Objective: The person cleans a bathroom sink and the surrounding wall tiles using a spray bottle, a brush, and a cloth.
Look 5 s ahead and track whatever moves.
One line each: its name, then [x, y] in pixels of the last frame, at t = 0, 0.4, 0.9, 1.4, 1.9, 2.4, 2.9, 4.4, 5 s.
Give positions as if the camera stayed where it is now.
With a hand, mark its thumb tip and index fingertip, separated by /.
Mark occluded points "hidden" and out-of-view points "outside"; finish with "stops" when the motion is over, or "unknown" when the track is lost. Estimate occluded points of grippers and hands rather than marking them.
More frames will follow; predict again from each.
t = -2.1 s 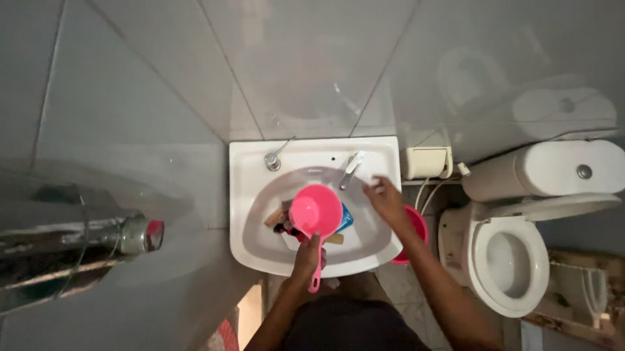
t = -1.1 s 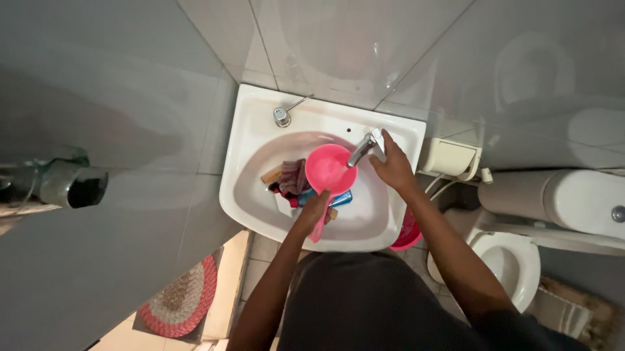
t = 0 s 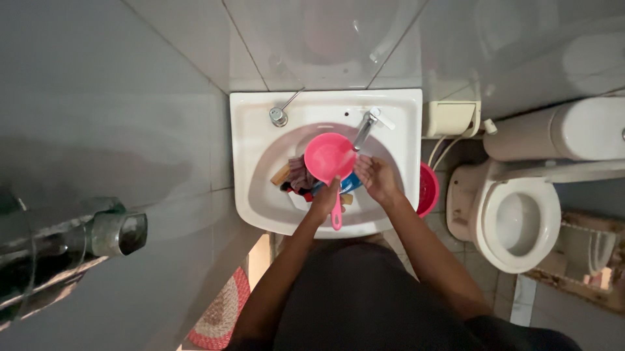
pink plastic water dipper: [330, 160] [345, 159] [348, 158] [346, 158] [341, 158] [339, 159] [340, 159] [360, 175] [422, 164]
left hand: [337, 178]/[341, 193] [345, 176]/[347, 187] [347, 175]/[350, 186] [345, 175]/[351, 186] [341, 176]/[344, 188] [339, 177]/[340, 188] [338, 178]/[340, 189] [368, 215]/[370, 212] [399, 177]/[395, 189]
right hand: [373, 159]/[363, 159] [358, 175]/[350, 185] [359, 176]/[350, 186] [358, 176]/[350, 188] [366, 159]/[369, 157] [371, 154]/[371, 149] [380, 123]/[386, 128] [364, 191]/[354, 199] [433, 187]/[441, 155]

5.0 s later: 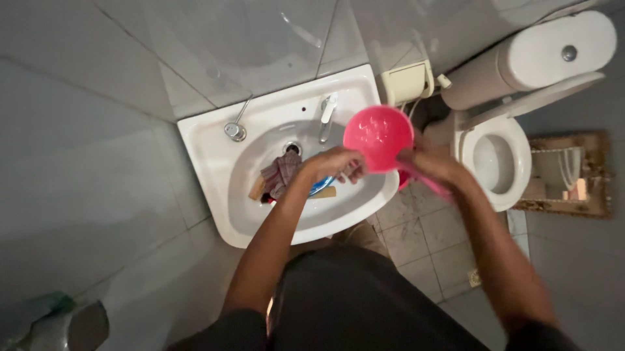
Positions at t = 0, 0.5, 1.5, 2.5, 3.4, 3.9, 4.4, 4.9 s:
pink plastic water dipper: [380, 140] [386, 90] [285, 111] [226, 136] [236, 246] [286, 242] [361, 219] [414, 153]
left hand: [362, 159]/[362, 171] [339, 163]/[343, 164] [262, 117]/[273, 122] [236, 166]/[241, 167] [233, 219]/[238, 221] [281, 212]/[279, 210] [345, 217]/[339, 216] [375, 160]/[362, 152]
right hand: [397, 161]/[395, 127] [405, 103]/[399, 102] [314, 120]/[323, 124] [249, 131]/[265, 139] [252, 242]/[266, 232] [308, 254]/[306, 224] [390, 227]/[376, 197] [447, 166]/[434, 143]

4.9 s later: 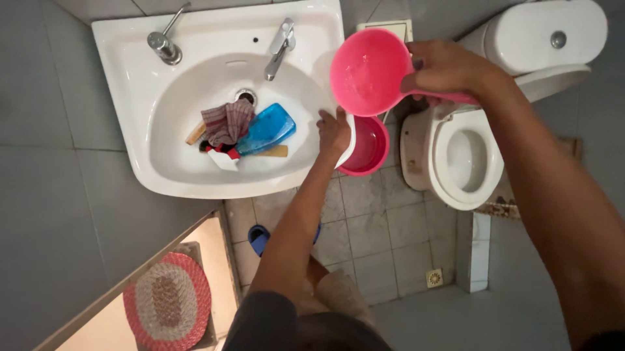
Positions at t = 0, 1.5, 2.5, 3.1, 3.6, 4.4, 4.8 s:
pink plastic water dipper: [372, 74] [253, 131] [205, 60] outside outside [341, 12] outside
left hand: [342, 114]/[329, 105] [251, 152]/[248, 156] [208, 102]/[208, 102] [213, 40]/[213, 45] [255, 30]/[259, 33] [250, 50]/[254, 52] [238, 63]/[243, 62]
right hand: [407, 88]/[396, 66] [280, 153]/[267, 107] [232, 78]/[248, 62] outside/[236, 3] outside outside/[385, 8] outside

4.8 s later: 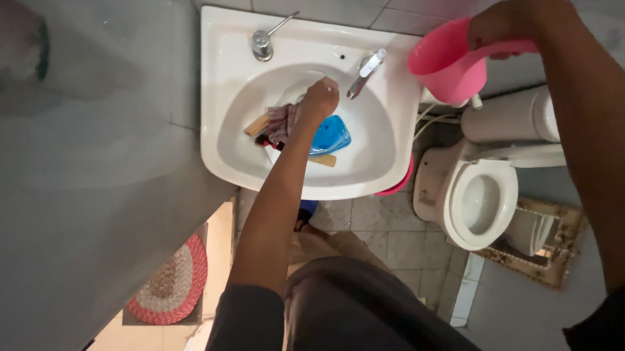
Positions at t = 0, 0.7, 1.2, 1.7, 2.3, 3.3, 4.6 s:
pink plastic water dipper: [450, 61] [386, 65] [313, 51] [271, 85] [365, 93] [437, 182] [430, 170]
maroon striped cloth: [281, 122] [281, 122] [281, 122] [281, 122] [281, 122] [289, 126] [298, 104]
left hand: [333, 88]/[336, 88] [288, 103]/[287, 105] [276, 101]/[278, 102] [269, 117]/[274, 118] [286, 138]/[285, 137] [282, 142]/[267, 134] [280, 104]/[286, 103]
right hand: [481, 47]/[494, 59] [417, 47]/[432, 52] [324, 48]/[337, 42] [314, 115]/[303, 90] [379, 149]/[384, 128] [420, 210]/[416, 209] [415, 202]/[409, 200]

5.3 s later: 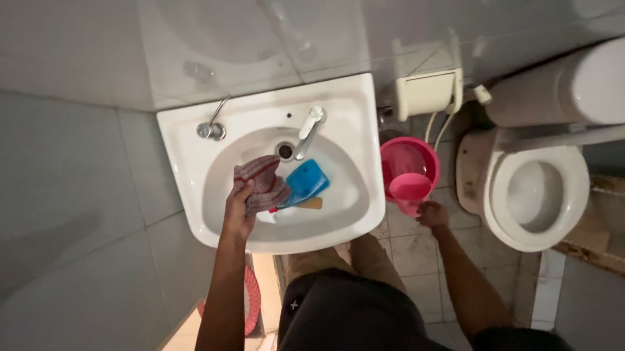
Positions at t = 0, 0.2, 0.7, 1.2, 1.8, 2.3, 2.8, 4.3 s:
pink plastic water dipper: [410, 190] [403, 178] stops
maroon striped cloth: [262, 183] [260, 185] [285, 158] stops
blue spray bottle: [303, 184] [303, 184] [303, 184] [304, 178] [305, 170] [298, 196] [239, 246] [304, 238]
wooden brush with black bristles: [307, 203] [307, 203] [307, 203] [307, 203] [307, 203] [307, 203] [280, 180] [339, 189]
left hand: [251, 181]/[255, 173] [253, 177]/[257, 172] [279, 182]/[266, 172] [273, 197]/[273, 187] [272, 172]/[274, 182] [258, 187]/[257, 184] [185, 250]/[192, 253] [275, 246]/[276, 225]
right hand: [420, 200]/[416, 200] [420, 200]/[417, 199] [411, 210]/[405, 207] [414, 209]/[410, 206] [338, 214]/[330, 206] [325, 218]/[319, 211] [277, 208]/[265, 187] [322, 242]/[321, 227]

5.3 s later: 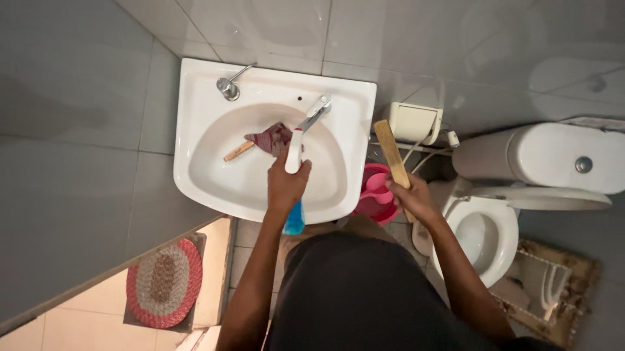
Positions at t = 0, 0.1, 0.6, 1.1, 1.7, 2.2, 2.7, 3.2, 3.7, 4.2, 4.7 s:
blue spray bottle: [293, 195] [289, 198] [297, 206] [295, 198] [294, 183] [271, 180] [270, 177] [269, 176] [270, 173] [262, 175] [259, 170]
wooden brush with black bristles: [394, 161] [392, 161] [357, 115] [343, 115] [347, 140] [353, 125] [349, 142] [357, 136] [353, 107] [346, 131] [352, 130]
left hand: [308, 162]/[297, 143] [302, 163]/[293, 145] [319, 186]/[311, 162] [314, 180]/[309, 156] [306, 181]/[304, 155] [283, 181]/[285, 155] [283, 177]/[288, 152] [284, 174]/[286, 149] [286, 172]/[288, 148] [279, 173]/[281, 149] [280, 167]/[283, 143]
right hand: [388, 182]/[387, 179] [385, 182]/[386, 175] [363, 142]/[370, 108] [362, 144]/[365, 111] [358, 166]/[368, 136] [359, 158]/[369, 129] [359, 176]/[369, 147] [362, 169]/[376, 138] [347, 144]/[366, 117] [349, 167]/[363, 138] [360, 165]/[372, 136]

